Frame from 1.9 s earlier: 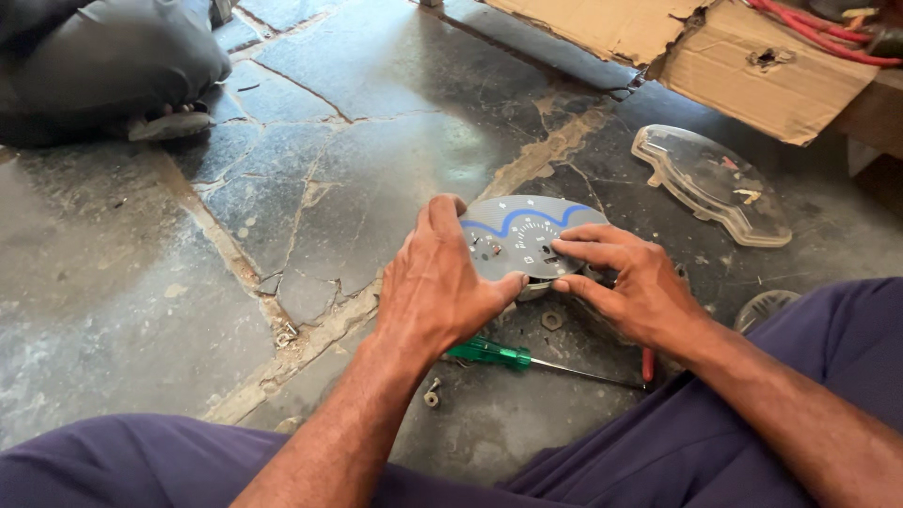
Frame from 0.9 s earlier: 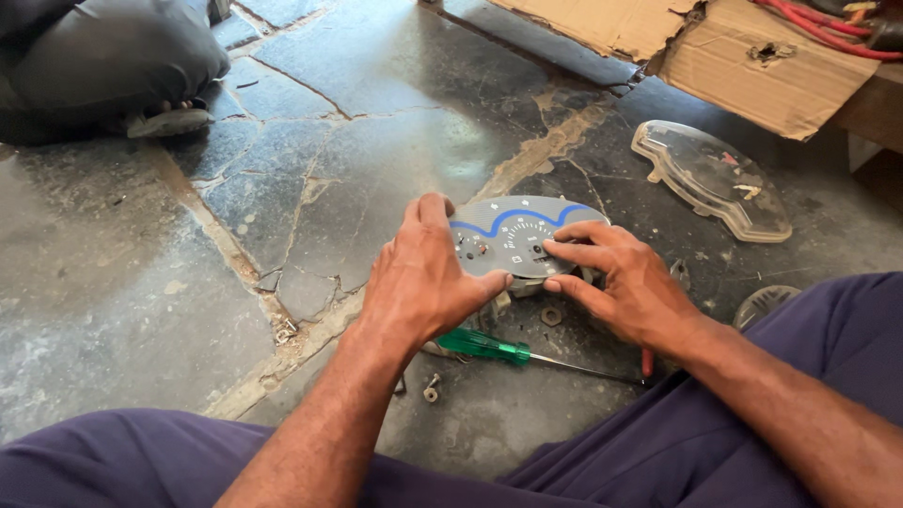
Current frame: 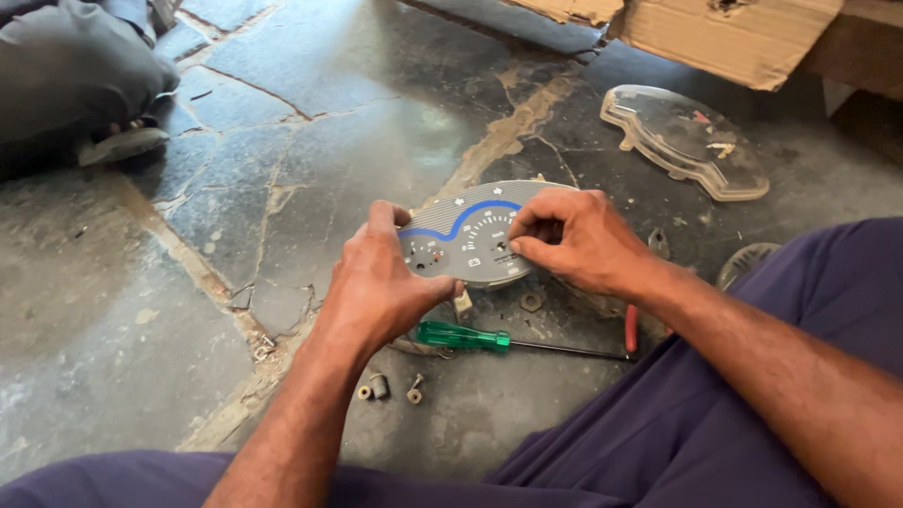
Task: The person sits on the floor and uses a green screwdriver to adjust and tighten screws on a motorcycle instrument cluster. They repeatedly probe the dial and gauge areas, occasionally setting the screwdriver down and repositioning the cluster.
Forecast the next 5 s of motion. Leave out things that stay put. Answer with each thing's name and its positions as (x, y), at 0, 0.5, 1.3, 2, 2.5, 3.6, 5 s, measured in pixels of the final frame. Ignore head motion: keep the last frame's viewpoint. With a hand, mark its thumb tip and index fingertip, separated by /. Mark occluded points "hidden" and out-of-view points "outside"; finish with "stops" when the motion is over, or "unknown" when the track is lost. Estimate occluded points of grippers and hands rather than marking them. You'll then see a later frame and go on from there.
green-handled screwdriver: (508, 343) (508, 343) (508, 343) (508, 343) (508, 343) (604, 118) (571, 128)
right hand: (516, 245)/(514, 234) (511, 232)/(521, 228) (522, 224)/(522, 213) (513, 228)/(525, 225) (506, 241)/(520, 234) (574, 149)/(570, 143) (548, 165)/(537, 159)

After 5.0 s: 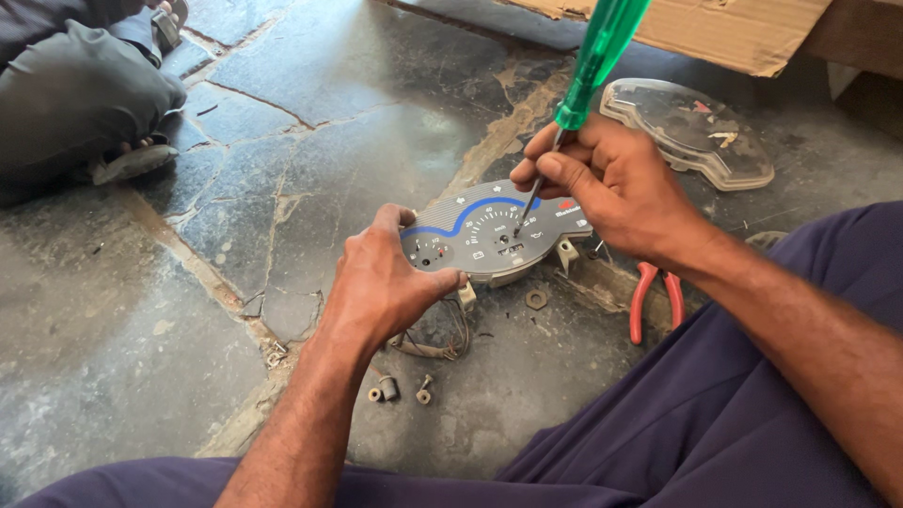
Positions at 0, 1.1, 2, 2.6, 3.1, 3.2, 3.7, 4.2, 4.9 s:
grey and blue instrument cluster: (494, 230) (496, 229) (499, 227) (500, 223) (500, 229) (502, 227) (503, 225) (504, 224) (512, 226)
green-handled screwdriver: (569, 120) (565, 125) (590, 110) (527, 348) (523, 375) (509, 351) stops
left hand: (458, 280)/(404, 217) (459, 278)/(407, 211) (460, 276)/(407, 211) (462, 266)/(405, 206) (461, 270)/(407, 206) (462, 270)/(409, 202) (464, 272)/(412, 202) (446, 223)/(416, 205) (440, 268)/(427, 223)
right hand: (547, 159)/(537, 153) (522, 178)/(538, 176) (534, 175)/(548, 177) (578, 375)/(586, 354) (566, 375)/(574, 345) (537, 343)/(549, 313) (494, 285)/(468, 167) (496, 282)/(441, 181) (497, 278)/(449, 171)

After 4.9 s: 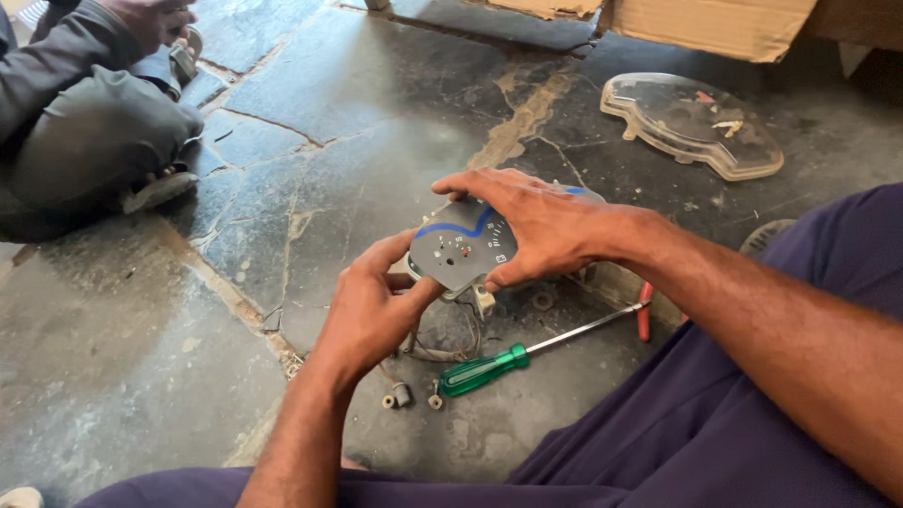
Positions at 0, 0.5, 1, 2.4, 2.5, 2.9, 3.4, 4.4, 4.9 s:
grey and blue instrument cluster: (505, 236) (503, 237) (492, 241) (494, 252) (496, 249) (495, 250) (493, 251) (493, 249) (496, 244)
left hand: (436, 282)/(423, 237) (446, 277)/(426, 238) (429, 280)/(427, 241) (421, 261)/(434, 254) (421, 260)/(433, 254) (422, 270)/(432, 252) (414, 271)/(431, 254) (413, 275)/(416, 241) (404, 276)/(420, 242)
right hand: (493, 289)/(439, 186) (495, 291)/(439, 185) (492, 296)/(438, 188) (474, 364)/(465, 288) (475, 361)/(469, 283) (475, 360)/(467, 283) (476, 361)/(463, 282) (481, 360)/(458, 286) (473, 331)/(454, 282)

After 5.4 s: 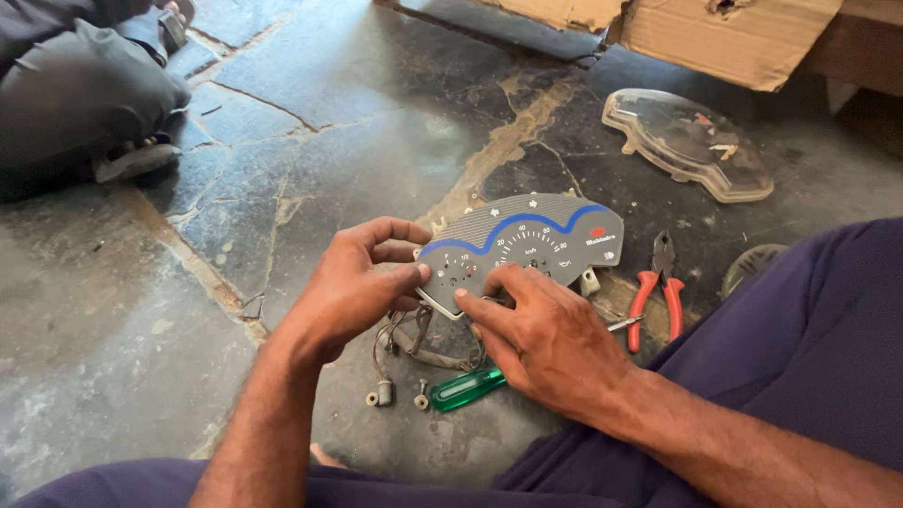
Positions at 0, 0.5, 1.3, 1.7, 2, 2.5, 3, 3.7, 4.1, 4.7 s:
left hand: (424, 271)/(428, 242) (426, 270)/(431, 240) (451, 311)/(428, 226) (450, 310)/(430, 217) (442, 300)/(426, 222) (441, 293)/(421, 222) stops
right hand: (485, 336)/(459, 299) (478, 327)/(468, 307) (475, 304)/(478, 201) (471, 303)/(470, 207) (470, 332)/(494, 326) (509, 349)/(514, 335) (508, 339)/(515, 333) (477, 258)/(480, 247) (457, 261)/(460, 248) (456, 261)/(455, 253)

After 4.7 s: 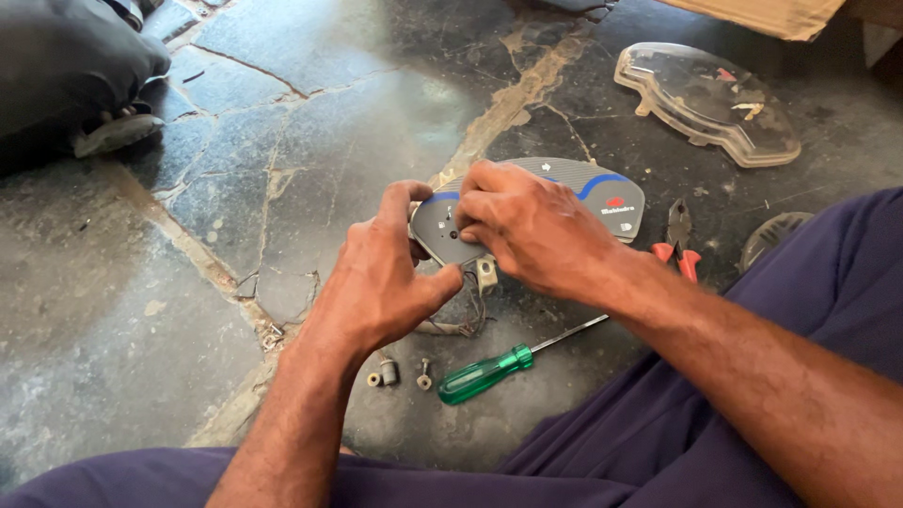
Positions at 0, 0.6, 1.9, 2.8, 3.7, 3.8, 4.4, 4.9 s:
left hand: (448, 266)/(423, 193) (450, 265)/(419, 196) (461, 269)/(423, 199) (469, 238)/(416, 186) (438, 232)/(423, 204) (440, 234)/(426, 208) (455, 226)/(437, 186) (457, 229)/(435, 204)
right hand: (465, 236)/(464, 227) (477, 249)/(460, 231) (483, 240)/(485, 224) (498, 239)/(483, 210) (485, 228)/(488, 212) stops

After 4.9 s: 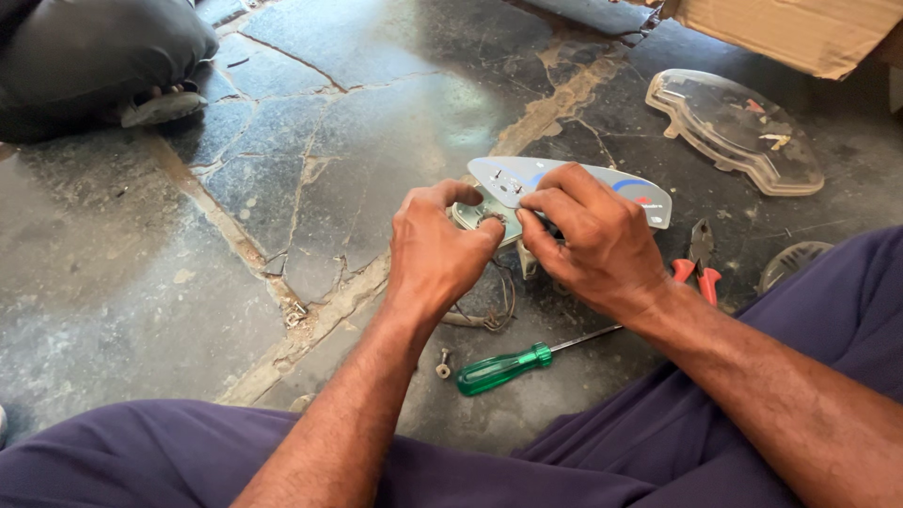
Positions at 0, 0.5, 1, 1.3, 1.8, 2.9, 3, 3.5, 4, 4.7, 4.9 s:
grey and blue instrument cluster: (563, 199) (565, 199) (564, 204) (567, 203) (576, 206) (576, 206) (579, 206) (582, 208) (582, 206) (588, 209) (588, 213)
left hand: (490, 222)/(469, 197) (483, 220)/(463, 185) (468, 190)/(463, 205) (470, 199)/(463, 214) (476, 208)/(463, 216) (488, 213)/(486, 203) (489, 214)/(487, 203) (491, 216)/(488, 203) (494, 210)/(491, 196) (515, 242)/(484, 187) (502, 231)/(484, 182)
right hand: (523, 218)/(529, 202) (523, 220)/(529, 207) (522, 242)/(525, 228) (567, 202)/(554, 184) (579, 181)/(568, 167) (529, 235)/(526, 219) (531, 236)/(526, 222) (534, 235)/(530, 218) (542, 237)/(523, 223) (593, 328)/(578, 311) (598, 359)/(577, 335)

